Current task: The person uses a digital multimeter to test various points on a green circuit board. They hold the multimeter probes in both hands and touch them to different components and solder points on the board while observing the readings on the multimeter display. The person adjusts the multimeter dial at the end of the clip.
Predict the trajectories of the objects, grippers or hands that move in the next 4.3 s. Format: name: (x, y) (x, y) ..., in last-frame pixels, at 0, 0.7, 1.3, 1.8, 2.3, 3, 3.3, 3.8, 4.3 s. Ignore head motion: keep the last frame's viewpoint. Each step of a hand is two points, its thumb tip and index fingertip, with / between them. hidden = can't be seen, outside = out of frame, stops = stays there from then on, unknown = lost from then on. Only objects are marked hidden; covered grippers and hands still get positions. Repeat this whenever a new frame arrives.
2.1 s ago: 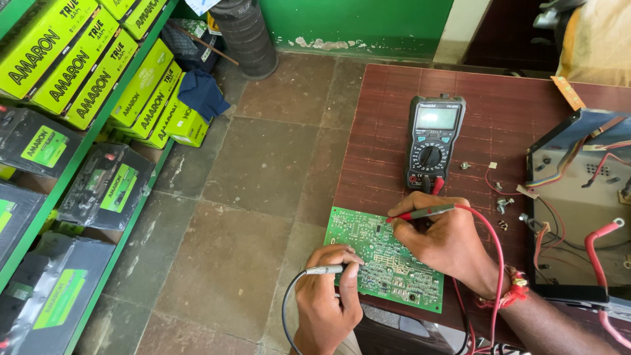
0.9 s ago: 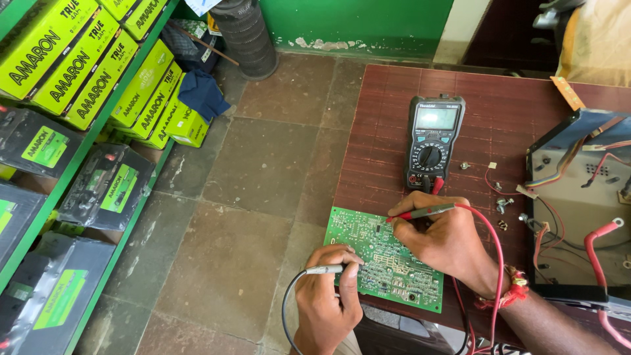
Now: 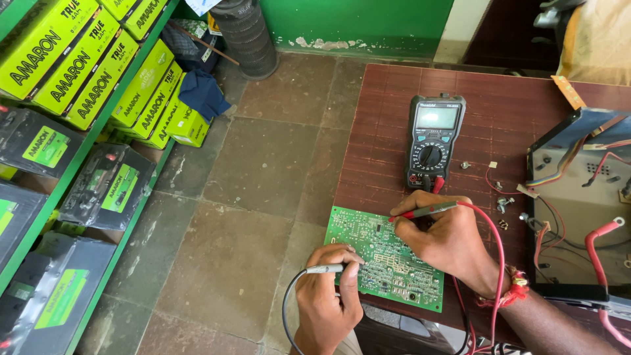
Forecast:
red multimeter probe: (425, 211) (421, 215) (420, 214) (413, 220) stops
right hand: (403, 225)/(395, 217) (400, 228)/(391, 221) (395, 226)/(390, 217) (388, 229)/(383, 222) stops

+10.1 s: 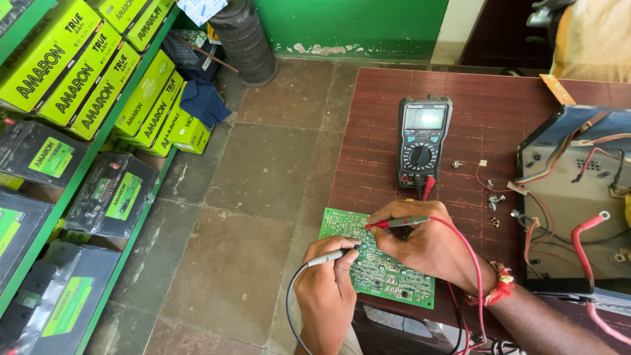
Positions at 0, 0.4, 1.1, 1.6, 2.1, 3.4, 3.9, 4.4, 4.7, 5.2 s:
red multimeter probe: (398, 222) (397, 222) (401, 221) (400, 221) (400, 221) (401, 236) (398, 243) (398, 243) (401, 228) (396, 230)
black and grey multimeter probe: (327, 257) (326, 258) (325, 258) (324, 258) (320, 260) (315, 267) stops
left hand: (352, 248)/(348, 242) (351, 248)/(349, 244) (350, 248)/(348, 245) (349, 248)/(347, 245) (347, 251)/(345, 248) (340, 258)/(344, 258) stops
right hand: (379, 233)/(371, 221) (377, 234)/(372, 222) (386, 233)/(378, 225) (383, 235)/(376, 225) (382, 234)/(376, 224) (383, 254)/(374, 248) (383, 258)/(373, 256) (382, 260)/(374, 255) (381, 246)/(373, 238) (375, 245)/(369, 235)

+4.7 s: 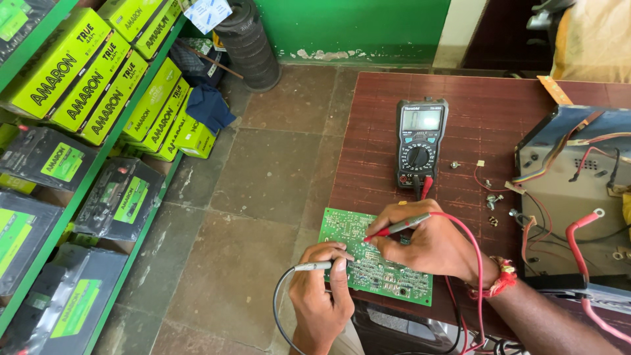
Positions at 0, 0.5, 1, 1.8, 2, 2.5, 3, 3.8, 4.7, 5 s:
black and grey multimeter probe: (315, 265) (317, 266) (316, 266) (315, 266) (316, 265) (326, 256) stops
right hand: (379, 245)/(371, 237) (374, 244)/(368, 234) (374, 244)/(368, 234) (373, 243)/(366, 233) (371, 241)/(365, 231) (379, 235)/(372, 226) stops

